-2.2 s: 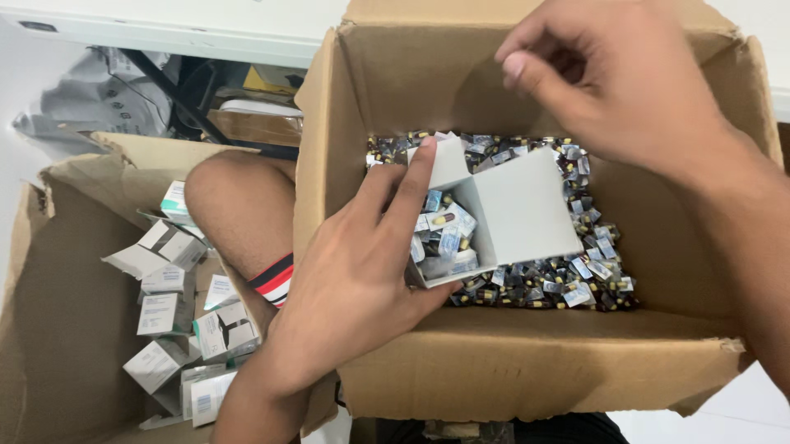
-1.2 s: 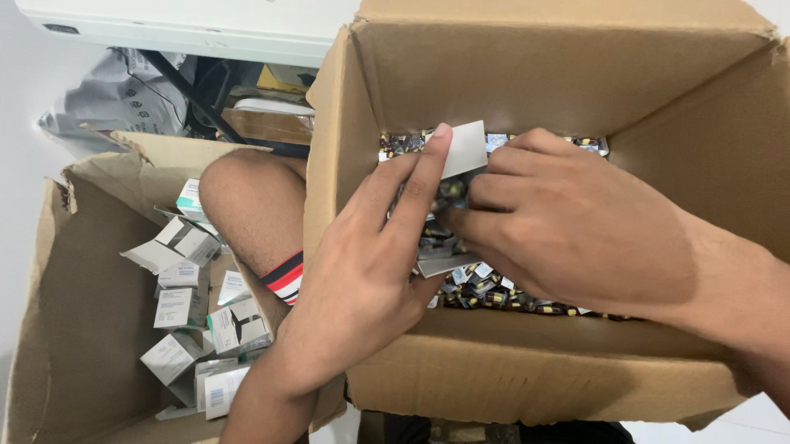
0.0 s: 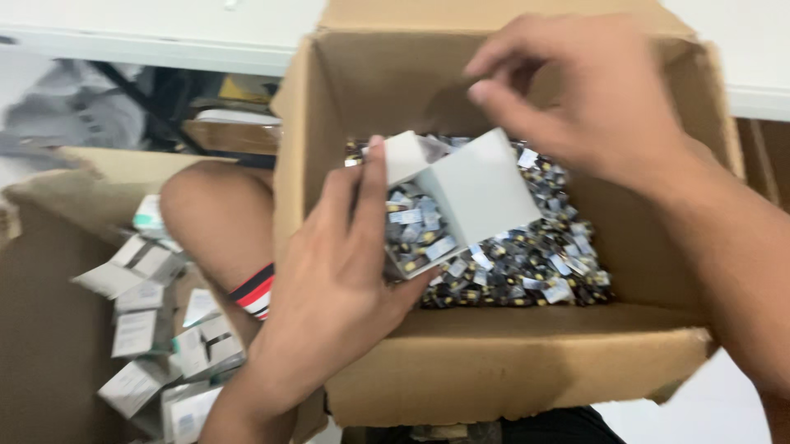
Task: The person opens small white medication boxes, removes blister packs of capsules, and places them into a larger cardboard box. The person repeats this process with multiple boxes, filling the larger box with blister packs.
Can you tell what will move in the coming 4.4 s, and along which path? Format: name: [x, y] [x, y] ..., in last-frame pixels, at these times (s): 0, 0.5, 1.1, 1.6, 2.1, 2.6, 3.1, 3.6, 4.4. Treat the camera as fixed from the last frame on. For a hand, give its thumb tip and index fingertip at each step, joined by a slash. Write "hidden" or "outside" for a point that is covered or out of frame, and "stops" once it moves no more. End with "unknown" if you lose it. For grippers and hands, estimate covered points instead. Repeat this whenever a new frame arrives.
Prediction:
white and green medication box: [426, 220] [451, 224] [427, 228] [433, 234] [439, 247] [443, 248] [440, 250] [427, 235] [421, 220]
handful of capsule blister packs: hidden hidden [544, 169] [535, 83] [492, 132] [490, 167] [473, 183] hidden hidden
left hand: [428, 277]/[373, 135] [446, 280]/[396, 146] [435, 274]/[367, 136] [444, 287]/[373, 136] [450, 307]/[396, 136] [451, 308]/[402, 139] [453, 306]/[413, 163] [434, 293]/[397, 137] [429, 269]/[393, 146]
right hand: [480, 102]/[479, 84] [544, 247]/[532, 221] [551, 187]/[535, 172] [502, 127]/[474, 93] [473, 193]/[432, 164] [465, 230]/[424, 170] [436, 232]/[381, 197] [488, 97]/[472, 75] [474, 298]/[432, 248]

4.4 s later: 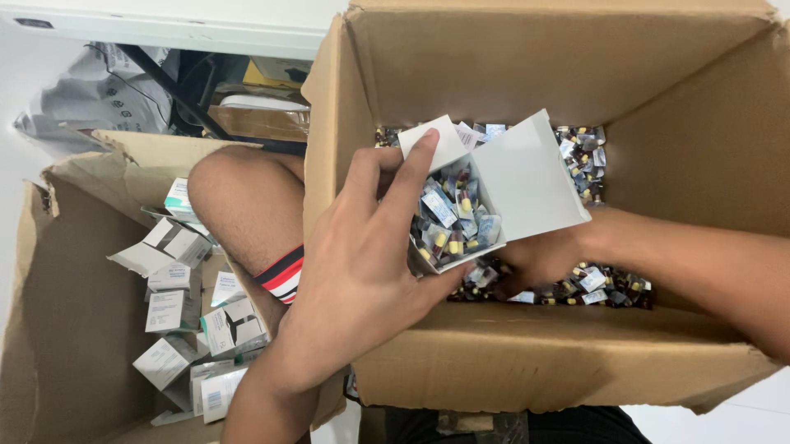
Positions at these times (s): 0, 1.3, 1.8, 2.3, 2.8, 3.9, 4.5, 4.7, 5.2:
white and green medication box: [457, 212] [468, 235] [454, 201] [416, 159] [445, 178] [439, 176] [440, 176] [455, 187] [456, 187]
handful of capsule blister packs: hidden [489, 179] [451, 198] hidden hidden hidden hidden hidden hidden
left hand: [462, 263]/[431, 131] [482, 289]/[450, 148] [477, 260]/[415, 116] [466, 220]/[332, 86] [465, 236]/[318, 78] [458, 234]/[395, 139] [459, 233]/[387, 148] [452, 235]/[396, 151] [463, 231]/[403, 141]
right hand: [502, 292]/[460, 239] [482, 223]/[457, 129] [502, 207]/[475, 129] [475, 253]/[503, 59] [516, 229]/[461, 79] [541, 218]/[521, 30] [470, 233]/[458, 153] [461, 261]/[439, 162] [455, 256]/[451, 162]

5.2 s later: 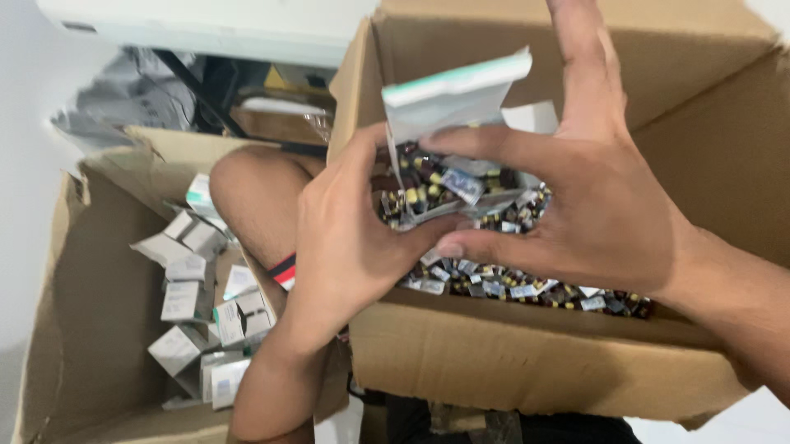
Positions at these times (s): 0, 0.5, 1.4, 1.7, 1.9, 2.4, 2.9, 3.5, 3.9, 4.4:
white and green medication box: [454, 175] [448, 170] [441, 166] [444, 169] [454, 173] [458, 171] [450, 159] [443, 152] [433, 152] [447, 162]
left hand: [461, 216]/[410, 134] [455, 213]/[399, 140] [458, 210]/[390, 136] [456, 213]/[401, 141] [453, 216]/[412, 140] [467, 217]/[408, 144] [454, 192]/[362, 125] [441, 188]/[395, 141] [437, 189]/[392, 137] [447, 195]/[389, 144]
right hand: [452, 235]/[450, 152] [514, 196]/[538, 112] [509, 199]/[486, 170] [489, 225]/[469, 180] [470, 244]/[439, 209] [487, 207]/[490, 129] [503, 178]/[526, 74] [485, 166]/[537, 53] [476, 182]/[458, 111] [486, 190]/[503, 151]

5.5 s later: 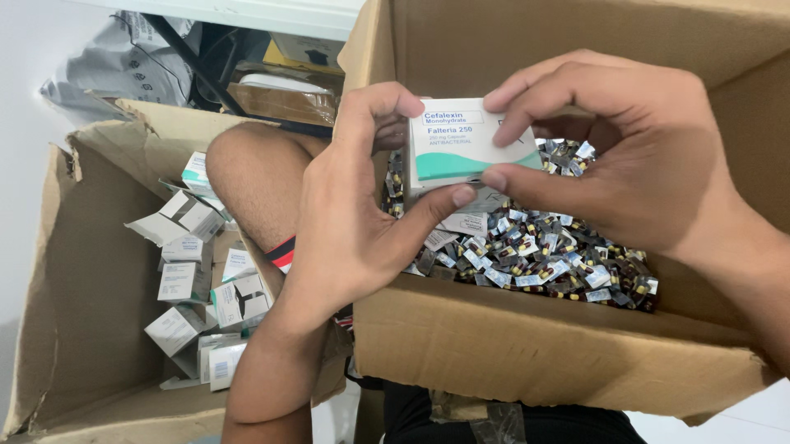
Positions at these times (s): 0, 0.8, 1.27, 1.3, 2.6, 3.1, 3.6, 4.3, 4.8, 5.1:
white and green medication box: [472, 148] [467, 150] [460, 146] [460, 146] [476, 155] [531, 174] outside hidden hidden hidden
left hand: [472, 187]/[413, 107] [449, 188]/[441, 134] [439, 179]/[448, 123] [440, 178]/[447, 124] [457, 178]/[461, 125] [474, 203]/[471, 136] [482, 208]/[475, 145] [446, 190]/[444, 125] [186, 210]/[124, 151] [217, 254]/[202, 230]
right hand: [497, 173]/[506, 134] [491, 191]/[509, 142] [484, 206]/[517, 151] [485, 205]/[518, 152] [508, 179]/[513, 145] [533, 210]/[526, 141] [769, 128]/[761, 51] [540, 235]/[521, 184] [270, 247]/[187, 177] [207, 320]/[111, 302]

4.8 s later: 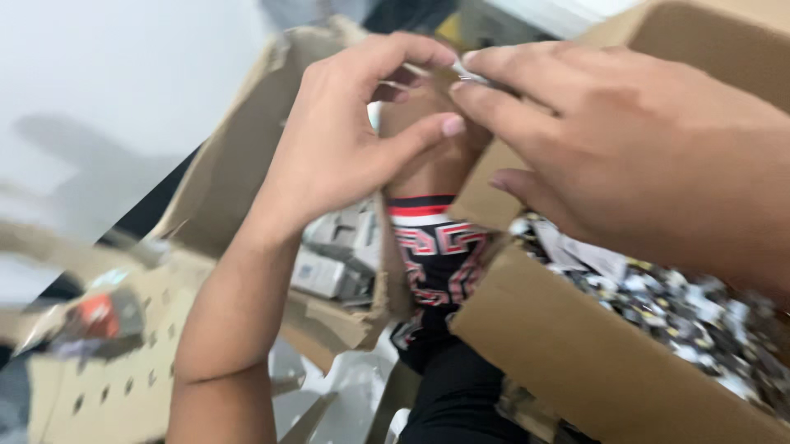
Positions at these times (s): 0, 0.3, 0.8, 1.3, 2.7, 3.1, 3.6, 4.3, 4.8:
white and green medication box: [343, 229] [343, 229] [343, 229] [728, 100] [644, 216] [645, 189] [650, 180] [662, 183] [664, 178]
left hand: [453, 124]/[448, 57] [351, 183]/[348, 158] [340, 180]/[344, 143] [745, 130]/[732, 33] [690, 145]/[695, 119] [663, 143]/[722, 129] [676, 152]/[731, 117] [665, 159]/[703, 133] [660, 204]/[732, 139]
right hand: [502, 185]/[478, 98] [398, 222]/[346, 171] [523, 191]/[490, 140] outside [788, 231]/outside [713, 271]/[740, 219] [745, 228]/[726, 204] [764, 229]/[763, 200] [754, 223]/[763, 182]

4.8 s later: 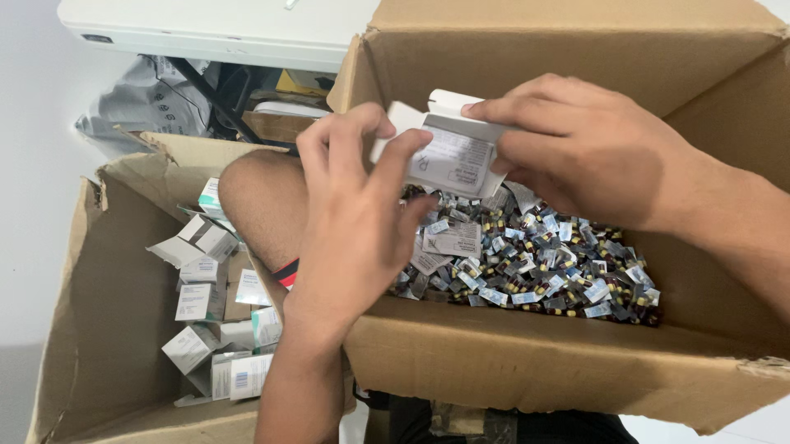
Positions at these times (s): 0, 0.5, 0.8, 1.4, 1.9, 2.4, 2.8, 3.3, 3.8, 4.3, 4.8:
white and green medication box: [452, 158] [442, 186] [456, 228] [439, 219] [441, 219] [436, 217] [434, 223] [435, 226] [430, 213] [437, 214] [439, 216]
handful of capsule blister packs: hidden hidden hidden hidden hidden hidden hidden hidden hidden [523, 268] [548, 107]
left hand: [426, 204]/[424, 137] [424, 216]/[419, 206] [430, 259]/[425, 253] [433, 257]/[418, 255] [435, 258]/[421, 255] [430, 256]/[419, 250] [427, 259]/[417, 252] [427, 262]/[416, 252] [424, 257]/[411, 259] [419, 254]/[411, 255] [412, 249]/[410, 247]
right hand: [515, 176]/[496, 144] [506, 177]/[488, 136] [522, 201]/[529, 191] [506, 250]/[508, 239] [496, 246]/[494, 244] [519, 150]/[506, 131] [552, 172]/[538, 167] [548, 15]/[555, 13] [529, 274]/[530, 205] [531, 296]/[500, 261] [511, 158]/[495, 134]

